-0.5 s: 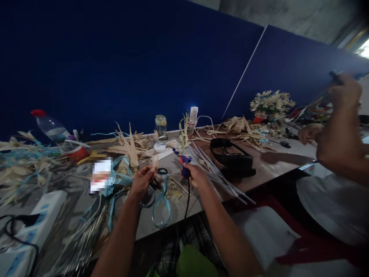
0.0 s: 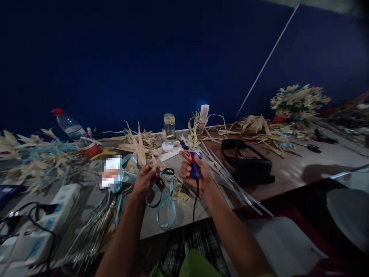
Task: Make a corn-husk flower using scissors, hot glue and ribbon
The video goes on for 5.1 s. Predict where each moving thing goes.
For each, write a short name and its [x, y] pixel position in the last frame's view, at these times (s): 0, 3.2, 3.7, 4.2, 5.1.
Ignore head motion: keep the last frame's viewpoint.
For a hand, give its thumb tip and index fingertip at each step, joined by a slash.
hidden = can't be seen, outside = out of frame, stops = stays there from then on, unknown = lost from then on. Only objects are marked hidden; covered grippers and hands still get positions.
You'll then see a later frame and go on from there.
blue hot glue gun: [193, 162] [184, 167] [184, 166] [185, 166] [191, 161]
right hand: [194, 156]/[181, 156] [175, 176]/[174, 176] unknown

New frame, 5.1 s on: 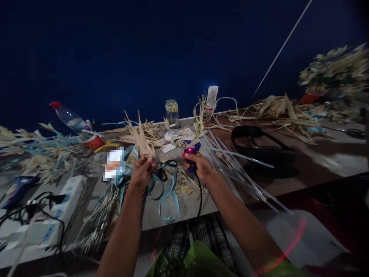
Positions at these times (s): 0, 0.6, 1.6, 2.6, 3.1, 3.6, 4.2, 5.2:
blue hot glue gun: [192, 153] [185, 154] [188, 159] stops
small corn-husk flower: [153, 157] [153, 154] [156, 155] [160, 156] [161, 157] [159, 156] [159, 156] [166, 160]
left hand: [153, 159]/[150, 161] [153, 161]/[152, 160] [155, 161]/[154, 161] [159, 161]/[158, 163] [161, 159]/[160, 160] [158, 159]/[159, 159] [159, 159]/[160, 159] [165, 166]/[164, 168]
right hand: [185, 156]/[186, 158] [185, 150]/[185, 149] [186, 155]/[189, 158] [164, 161]/[163, 158] [165, 161]/[163, 159] [164, 163]/[162, 160] [165, 162]/[162, 160] [165, 164]/[165, 163]

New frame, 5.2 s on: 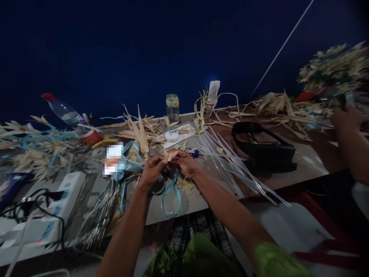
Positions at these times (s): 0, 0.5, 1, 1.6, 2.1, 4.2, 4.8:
small corn-husk flower: [169, 155] [167, 155] [170, 156] [171, 156] [170, 155] [156, 150] [159, 150]
left hand: [167, 161]/[166, 164] [166, 160]/[164, 162] [168, 161]/[166, 163] [169, 160]/[168, 159] [168, 160]/[169, 157] [158, 154]/[156, 154] [160, 155]/[158, 155]
right hand: [169, 160]/[168, 158] [169, 158]/[169, 156] [167, 161]/[170, 156] [180, 150]/[173, 152] [176, 150]/[177, 153] unknown

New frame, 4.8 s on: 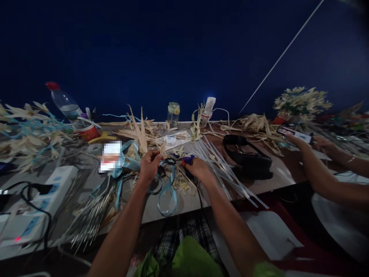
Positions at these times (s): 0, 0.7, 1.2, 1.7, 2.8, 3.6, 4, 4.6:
blue hot glue gun: [188, 162] [193, 156] [197, 149] [197, 153] [195, 151] [197, 151] [195, 151] [203, 150]
small corn-husk flower: [161, 150] [162, 150] [164, 151] [167, 153] [169, 154] [169, 155] [170, 155] [166, 152]
left hand: [163, 154]/[159, 154] [162, 154]/[159, 154] [162, 155]/[161, 155] [163, 157]/[163, 156] [165, 158]/[167, 159] [165, 159]/[166, 159] [165, 159]/[167, 159] [162, 157]/[163, 157]
right hand: [183, 163]/[190, 166] [195, 152]/[184, 154] [189, 159]/[187, 157] [189, 162]/[188, 160] [191, 161]/[193, 163] [193, 161]/[195, 162] [192, 161]/[196, 165] [195, 160]/[194, 159]

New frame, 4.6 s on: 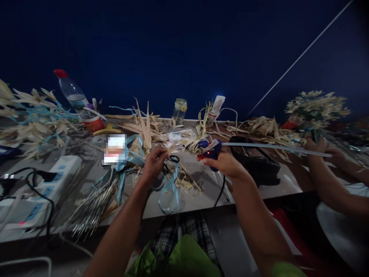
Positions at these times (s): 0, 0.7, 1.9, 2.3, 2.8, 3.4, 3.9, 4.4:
blue hot glue gun: [210, 149] [198, 153] hidden [197, 156] stops
small corn-husk flower: [171, 149] [167, 147] [166, 147] [170, 147] [171, 149] [171, 147] [170, 147] [159, 141]
left hand: [167, 154]/[167, 153] [166, 152]/[165, 150] [165, 151]/[165, 149] [167, 152]/[167, 151] [169, 153]/[168, 154] [168, 152]/[167, 152] [167, 152]/[167, 153] [161, 146]/[163, 149]
right hand: [201, 159]/[200, 158] [190, 158]/[194, 157] unknown

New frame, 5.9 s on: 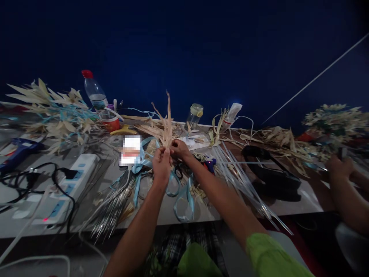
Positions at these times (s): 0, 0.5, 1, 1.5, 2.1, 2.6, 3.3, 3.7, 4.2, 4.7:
small corn-husk flower: [165, 147] [169, 146] [169, 147] [174, 145] [176, 146] stops
black-handled scissors: [179, 170] [179, 170] [179, 170] [179, 170] [179, 170] [179, 170] [179, 170] [179, 170] [182, 170] [188, 159]
looped light blue ribbon: [184, 202] [184, 202] [184, 202] [184, 202] [196, 187] stops
large pronged corn husk: [167, 130] [172, 132] [170, 134] [159, 134] stops
short corn husk piece: hidden hidden hidden hidden [198, 155] [186, 150] [189, 153] [180, 149] stops
left hand: [170, 149]/[170, 151] [171, 151]/[170, 150] [171, 150]/[170, 150] [175, 150]/[174, 152] [183, 153]/[181, 153] unknown
right hand: [169, 148]/[172, 148] [174, 145]/[176, 149] [174, 147]/[175, 151] [188, 171]/[188, 171] [201, 159]/[200, 160] [194, 156]/[196, 159] [192, 158]/[192, 161] [193, 159]/[198, 167] [190, 168]/[189, 166] [198, 160]/[195, 157]

